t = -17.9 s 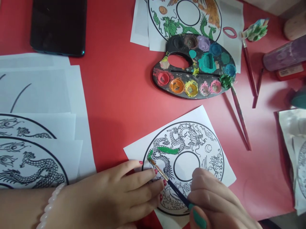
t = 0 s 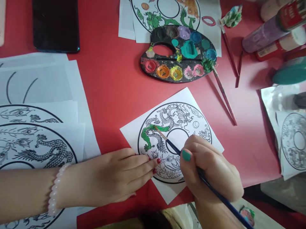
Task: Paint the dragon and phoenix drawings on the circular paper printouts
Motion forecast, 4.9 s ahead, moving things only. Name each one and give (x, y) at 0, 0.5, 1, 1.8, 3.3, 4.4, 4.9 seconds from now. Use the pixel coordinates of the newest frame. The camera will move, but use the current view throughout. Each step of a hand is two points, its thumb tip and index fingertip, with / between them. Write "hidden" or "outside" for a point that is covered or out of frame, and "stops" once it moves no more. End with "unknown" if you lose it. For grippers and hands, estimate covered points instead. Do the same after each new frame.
blue-handled paintbrush: (203, 176) (208, 181) (223, 184) (247, 189) (231, 159) (233, 158) (235, 162)
left hand: (139, 187)/(152, 173) (140, 188)/(152, 174) (139, 188)/(153, 172) (135, 190)/(153, 174) (152, 162)/(151, 121) stops
right hand: (179, 150)/(201, 180) (183, 149)/(209, 184) unknown

